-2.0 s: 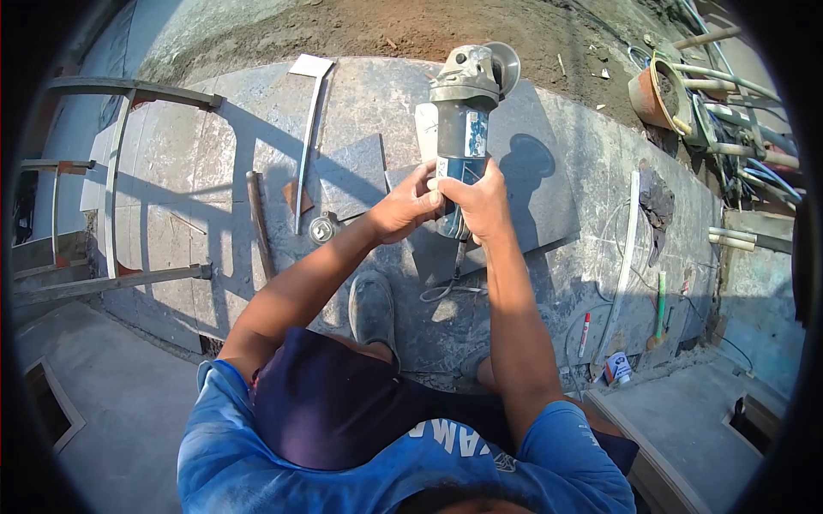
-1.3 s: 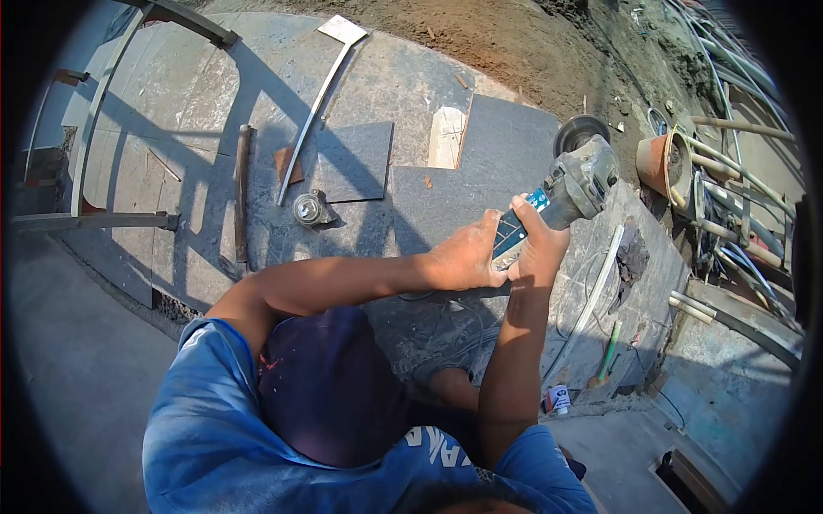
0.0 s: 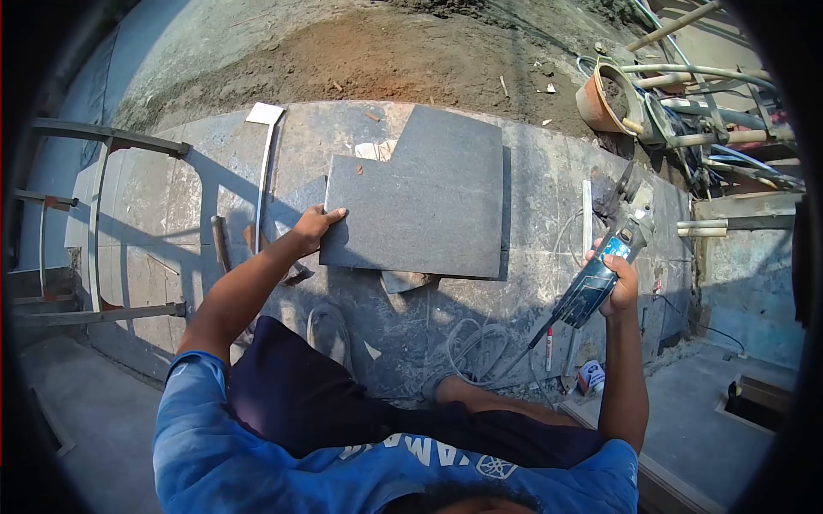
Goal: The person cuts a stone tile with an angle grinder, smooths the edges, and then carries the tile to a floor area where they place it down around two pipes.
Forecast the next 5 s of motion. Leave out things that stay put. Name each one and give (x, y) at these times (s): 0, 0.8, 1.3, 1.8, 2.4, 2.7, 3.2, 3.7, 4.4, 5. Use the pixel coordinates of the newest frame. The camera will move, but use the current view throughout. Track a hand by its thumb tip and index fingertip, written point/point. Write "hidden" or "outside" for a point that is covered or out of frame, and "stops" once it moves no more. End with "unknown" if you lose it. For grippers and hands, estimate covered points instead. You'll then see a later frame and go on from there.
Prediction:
blue angle grinder: (610, 257) (578, 228) (589, 252) (592, 262) (626, 250) (591, 240) (557, 231) (550, 225) (545, 217) (544, 216)
large notched gray stone tile: (422, 206) (428, 200) (423, 205) (423, 197) (434, 141) (449, 173) (443, 164) stops
left hand: (346, 209)/(343, 213) (558, 288)/(539, 254) (345, 198)/(330, 206) (362, 178)/(356, 177) (362, 102)/(346, 93) (387, 124)/(374, 113) (390, 106)/(374, 84) (392, 106)/(368, 79) (396, 111)/(375, 85) (391, 110)/(372, 85)
right hand: (610, 256)/(600, 239) (569, 219)/(577, 206) (589, 242)/(581, 237) (596, 248)/(589, 243) (628, 245)/(616, 227) (587, 231)/(577, 207) (543, 205)/(539, 204) (535, 210)/(531, 198) (531, 206)/(531, 180) (531, 198)/(533, 181)

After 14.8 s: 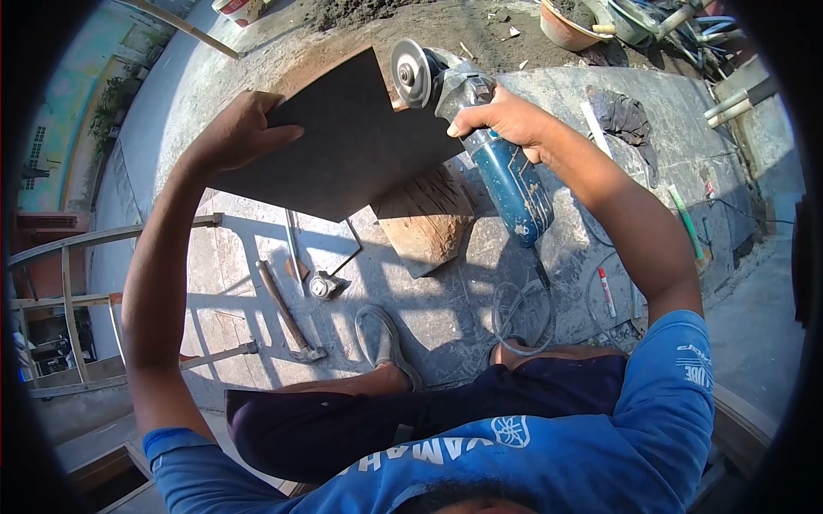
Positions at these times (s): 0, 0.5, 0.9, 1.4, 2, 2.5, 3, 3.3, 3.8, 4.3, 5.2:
blue angle grinder: (484, 141) (581, 117) (591, 145) (570, 144) (555, 172) (555, 175) stops
large notched gray stone tile: (341, 146) (349, 140) (360, 195) (373, 210) (405, 211) (403, 191) (403, 191) (403, 191) (403, 206) (405, 205) outside
left hand: (295, 132)/(288, 122) (295, 57)/(266, 80) (272, 157)/(270, 178) (286, 191)/(290, 217) (315, 207)/(320, 230) (523, 233)/(504, 227) (554, 225)/(532, 214) (368, 199)/(354, 192) (317, 221)/(319, 237) (318, 220)/(325, 233) unknown
right hand: (456, 128)/(462, 107) (570, 90)/(568, 98) (598, 108)/(576, 133) (580, 119)/(553, 134) (554, 155)/(538, 161) (559, 159)/(538, 162) (536, 186)/(547, 179) (542, 182)/(557, 173) (541, 189)/(553, 178) (505, 183)/(522, 165) unknown

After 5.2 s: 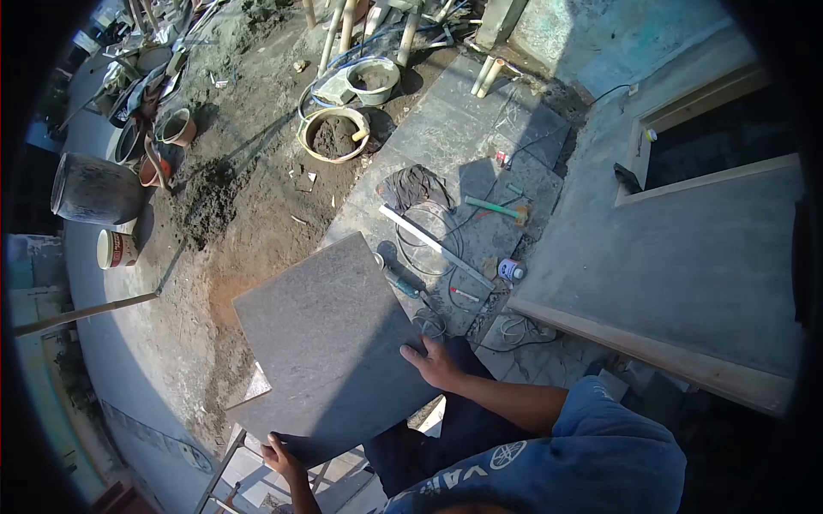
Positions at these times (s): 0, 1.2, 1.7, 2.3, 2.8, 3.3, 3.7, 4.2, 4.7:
large notched gray stone tile: (332, 353) (514, 62) (550, 31) (524, 48) (502, 70) (497, 70) stops
left hand: (267, 431)/(278, 438) (459, 7)/(443, 15) outside (492, 18)/(487, 24) (476, 48)/(471, 49) (474, 46)/(464, 43) (472, 48)/(470, 49) stops
right hand: (402, 348)/(405, 339) (581, 77)/(576, 90) (605, 49)/(602, 60) (561, 47)/(565, 61) (534, 72)/(531, 82) (529, 73)/(526, 80) stops

